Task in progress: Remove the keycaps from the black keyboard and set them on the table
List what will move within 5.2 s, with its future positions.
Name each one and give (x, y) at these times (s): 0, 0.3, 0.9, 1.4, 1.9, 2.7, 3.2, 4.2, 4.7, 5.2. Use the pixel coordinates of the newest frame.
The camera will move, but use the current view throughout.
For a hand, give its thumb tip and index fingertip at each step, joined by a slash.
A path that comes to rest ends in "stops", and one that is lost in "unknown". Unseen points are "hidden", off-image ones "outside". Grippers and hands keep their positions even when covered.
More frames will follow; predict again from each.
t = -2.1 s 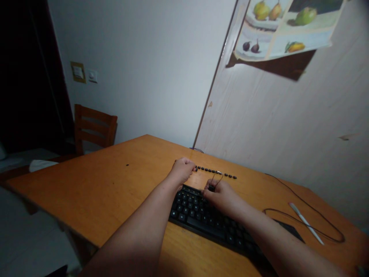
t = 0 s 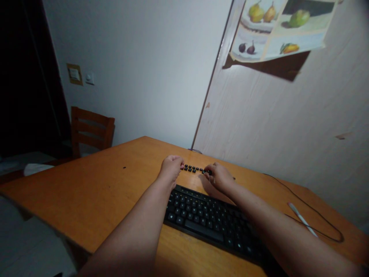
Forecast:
wire keycap puller: (210, 172) (213, 173) (219, 174) (225, 175) (221, 190) (214, 192) (217, 191) (230, 181) (223, 185) (219, 189)
black keycap: hidden hidden hidden hidden hidden hidden hidden (212, 190) (209, 185) (208, 184)
left hand: (185, 162)/(184, 162) (184, 161)/(183, 161) (184, 161)/(184, 162) (189, 165)/(189, 166) (196, 173)/(196, 174) (198, 174)/(198, 175) (199, 175)/(199, 176) (210, 189)/(212, 187) (209, 188)/(209, 178) (204, 181)/(203, 174)
right hand: (206, 174)/(205, 171) (203, 174)/(201, 172) (201, 172)/(201, 171) (214, 177)/(212, 179) (210, 196)/(214, 197) (203, 199)/(208, 202) (207, 196)/(209, 199) (217, 182)/(221, 187) (215, 183)/(210, 177) (212, 186)/(208, 183)

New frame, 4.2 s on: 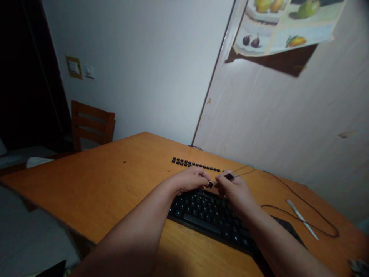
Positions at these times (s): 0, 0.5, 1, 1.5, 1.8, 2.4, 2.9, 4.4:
wire keycap puller: (229, 177) (222, 181) (218, 184) hidden hidden hidden (232, 174) (224, 184)
black keycap: (210, 185) (207, 180) (206, 179) (204, 168) stops
left hand: (209, 184)/(210, 183) (207, 183)/(208, 174) (203, 176)/(202, 170) (188, 160)/(188, 162) (188, 160)/(189, 161) (188, 160)/(189, 162) (193, 165)/(193, 166) (205, 184)/(206, 184)
right hand: (216, 177)/(220, 182) (213, 179)/(209, 173) (211, 182)/(207, 179) (206, 172)/(206, 170) (205, 171)/(204, 169) (206, 167)/(206, 164) (220, 176)/(220, 177) (216, 190)/(216, 194)

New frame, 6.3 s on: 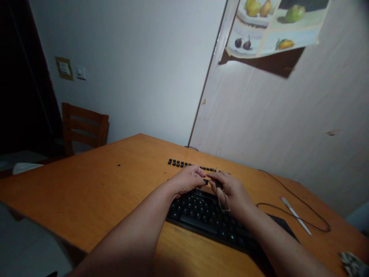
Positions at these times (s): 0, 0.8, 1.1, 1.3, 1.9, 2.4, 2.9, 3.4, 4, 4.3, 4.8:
wire keycap puller: (219, 186) hidden hidden hidden (230, 174) (230, 188) (222, 192) (226, 188) (231, 182) (228, 185) (218, 191)
black keycap: (206, 182) (206, 171) stops
left hand: (204, 184)/(205, 178) (187, 168)/(187, 169) (187, 169)/(187, 170) (188, 170)/(187, 170) (195, 182)/(196, 185) (199, 190)/(198, 194) (198, 191)/(198, 195) (197, 192)/(200, 195) (214, 189)/(213, 186) (210, 187)/(210, 180) (208, 188)/(207, 177)
right hand: (212, 183)/(206, 176) (209, 173)/(208, 171) (206, 173)/(205, 171) (205, 173)/(204, 172) (221, 172)/(217, 173) (218, 189)/(220, 194) (213, 195)/(215, 200) (217, 191)/(220, 196) (219, 178)/(219, 187) (219, 182)/(214, 178) (211, 189)/(209, 186)

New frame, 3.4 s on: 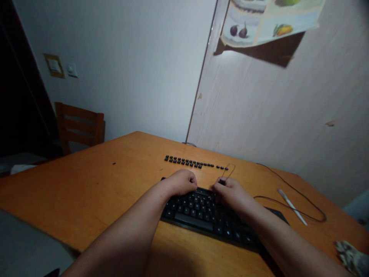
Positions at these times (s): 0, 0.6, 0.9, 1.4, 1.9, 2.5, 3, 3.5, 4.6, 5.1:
wire keycap puller: (222, 182) (226, 176) (223, 179) (214, 186) (213, 171) hidden hidden (206, 160) (205, 163) (205, 167)
black keycap: hidden (209, 181) (205, 180) (204, 181) (196, 176) (196, 176) (196, 176) (192, 165) stops
left hand: (194, 188)/(196, 190) (210, 183)/(209, 181) (206, 182)/(205, 175) (204, 183)/(203, 172) (193, 170)/(192, 167) (190, 168)/(190, 168) (187, 167)/(188, 167) (192, 169)/(191, 165) (192, 164)/(191, 165) (193, 170)/(193, 166)
right hand: (213, 186)/(216, 190) (214, 173)/(215, 182) (214, 177)/(209, 173) (206, 184)/(205, 181) (207, 172)/(206, 172) (200, 164)/(202, 168) (197, 177)/(199, 177) (194, 163)/(199, 169) (194, 167)/(194, 164) (194, 172)/(195, 167)

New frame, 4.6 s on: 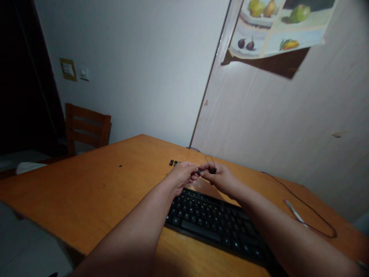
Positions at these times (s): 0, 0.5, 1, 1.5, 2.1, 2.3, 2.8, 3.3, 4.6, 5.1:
wire keycap puller: (212, 170) (212, 174) (213, 179) (218, 172) (217, 172) (217, 172) (234, 165) (240, 183) (231, 190) (230, 192)
black keycap: (199, 171) (201, 173) (201, 177) (210, 174) stops
left hand: (199, 170)/(198, 171) (199, 176)/(199, 172) (200, 177)/(200, 172) (194, 171)/(192, 169) (194, 171)/(193, 170) (194, 171)/(193, 170) (195, 172)/(194, 171) (204, 178)/(203, 177) (213, 200)/(217, 201) (213, 208)/(215, 207)
right hand: (201, 174)/(200, 170) (200, 178)/(201, 174) (203, 182)/(202, 180) (211, 175)/(212, 176) (209, 176)/(210, 176) (208, 176)/(210, 176) (227, 164)/(224, 169) (231, 177)/(230, 188) (218, 196)/(226, 199) (223, 196)/(228, 199)

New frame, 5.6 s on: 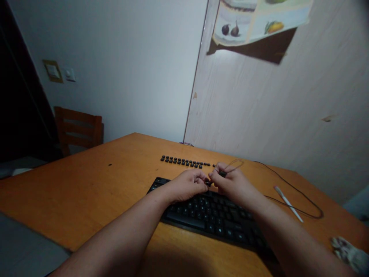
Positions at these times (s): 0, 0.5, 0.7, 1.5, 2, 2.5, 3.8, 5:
wire keycap puller: (222, 174) (217, 177) (221, 175) (213, 183) (219, 168) hidden (235, 175) (225, 185)
black keycap: (208, 184) (203, 181) (204, 182) (202, 180) (210, 169) (205, 168) stops
left hand: (208, 190)/(208, 186) (204, 185)/(202, 181) (204, 188)/(202, 182) (201, 184)/(202, 173) (185, 167)/(184, 163) (182, 165)/(183, 162) (192, 173)/(193, 171) (202, 188)/(203, 188)
right hand: (210, 174)/(216, 181) (204, 176)/(206, 181) (208, 172)/(207, 175) (208, 184)/(203, 180) (213, 172)/(211, 170) (206, 170)/(206, 168) (222, 174)/(226, 177) (214, 190)/(218, 195)

